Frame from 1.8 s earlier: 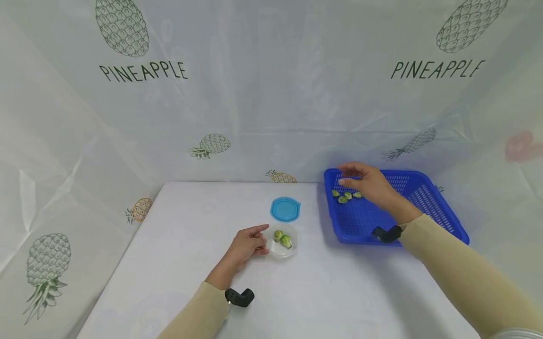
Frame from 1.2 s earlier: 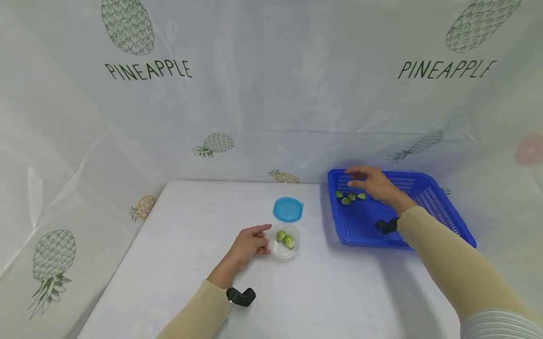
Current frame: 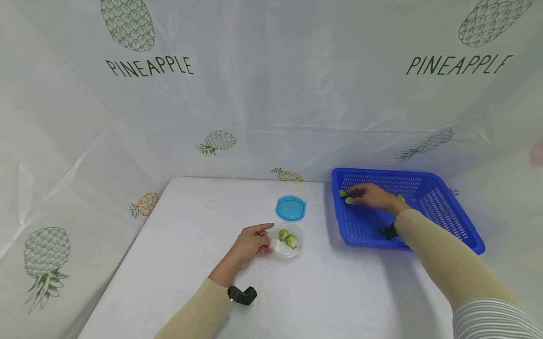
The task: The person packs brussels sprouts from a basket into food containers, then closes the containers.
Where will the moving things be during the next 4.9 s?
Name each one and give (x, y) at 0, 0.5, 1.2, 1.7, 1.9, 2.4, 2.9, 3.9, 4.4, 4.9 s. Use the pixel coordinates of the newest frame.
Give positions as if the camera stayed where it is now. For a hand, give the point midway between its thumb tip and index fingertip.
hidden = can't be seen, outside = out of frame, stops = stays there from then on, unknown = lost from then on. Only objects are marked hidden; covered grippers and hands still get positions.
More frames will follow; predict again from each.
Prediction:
green brussels sprout: (350, 201) (350, 201) (352, 204) (352, 204) (350, 201) (351, 196) (354, 192) (355, 186) (350, 188) (339, 197)
right hand: (353, 199) (356, 201) (354, 204) (356, 206) (354, 204) (356, 199) (357, 194) (357, 186) (353, 188) (342, 198)

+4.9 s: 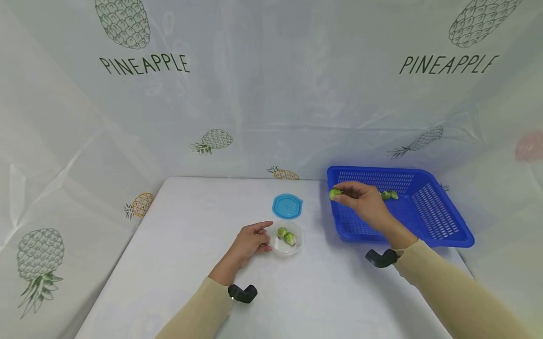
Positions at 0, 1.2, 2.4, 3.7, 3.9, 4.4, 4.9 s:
green brussels sprout: (335, 194) (298, 222) (279, 233) (278, 242) stops
right hand: (338, 195) (300, 225) (279, 235) (281, 231) (283, 229) (298, 214) (327, 187)

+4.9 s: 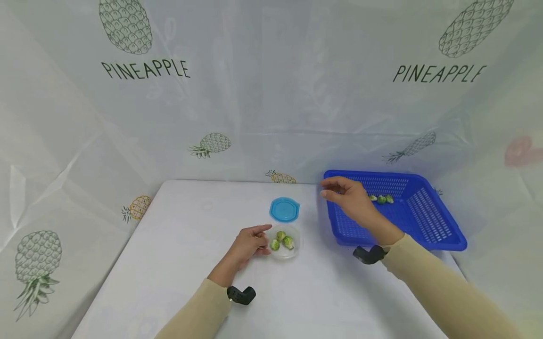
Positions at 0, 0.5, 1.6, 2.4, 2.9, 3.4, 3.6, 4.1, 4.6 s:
green brussels sprout: (346, 197) (346, 197) (346, 197) (344, 200) (344, 199) (344, 194) (344, 193) (345, 189) (344, 186)
right hand: (324, 190) (342, 178) (348, 192) (347, 202) (346, 203) (345, 197) (345, 196) (346, 192) (346, 188)

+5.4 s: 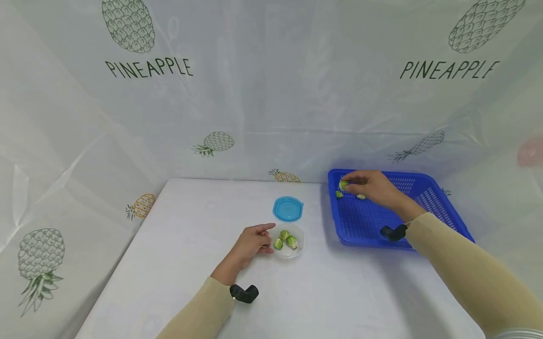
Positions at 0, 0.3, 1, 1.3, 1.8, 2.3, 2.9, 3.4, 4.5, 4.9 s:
green brussels sprout: (344, 185) (339, 186) (327, 193) (321, 200) (307, 212) (298, 224) (293, 234) (290, 238) (285, 249) (288, 252)
right hand: (347, 185) (343, 186) (331, 195) (325, 201) (310, 214) (299, 228) (295, 239) (291, 242) stops

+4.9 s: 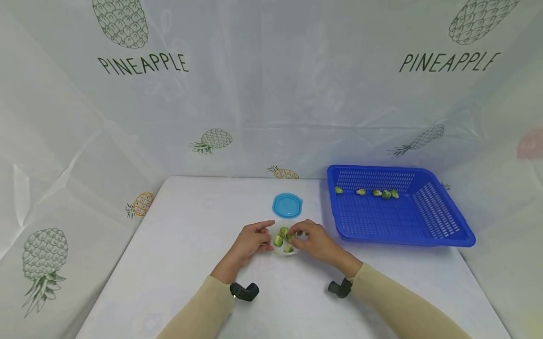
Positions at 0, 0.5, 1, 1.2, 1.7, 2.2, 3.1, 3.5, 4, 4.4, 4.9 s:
right hand: (291, 241) (294, 232) (300, 219) (311, 205) (338, 174) (344, 175) (341, 187) (341, 192) (343, 198) (342, 200) (344, 196)

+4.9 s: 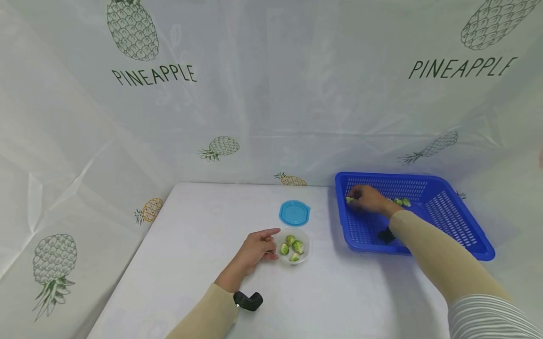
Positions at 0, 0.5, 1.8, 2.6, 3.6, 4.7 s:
green brussels sprout: (350, 200) (355, 197) (361, 189) (354, 187) (340, 203) (309, 229)
right hand: (353, 204) (358, 199) (364, 186) (359, 185) (343, 201) (313, 229)

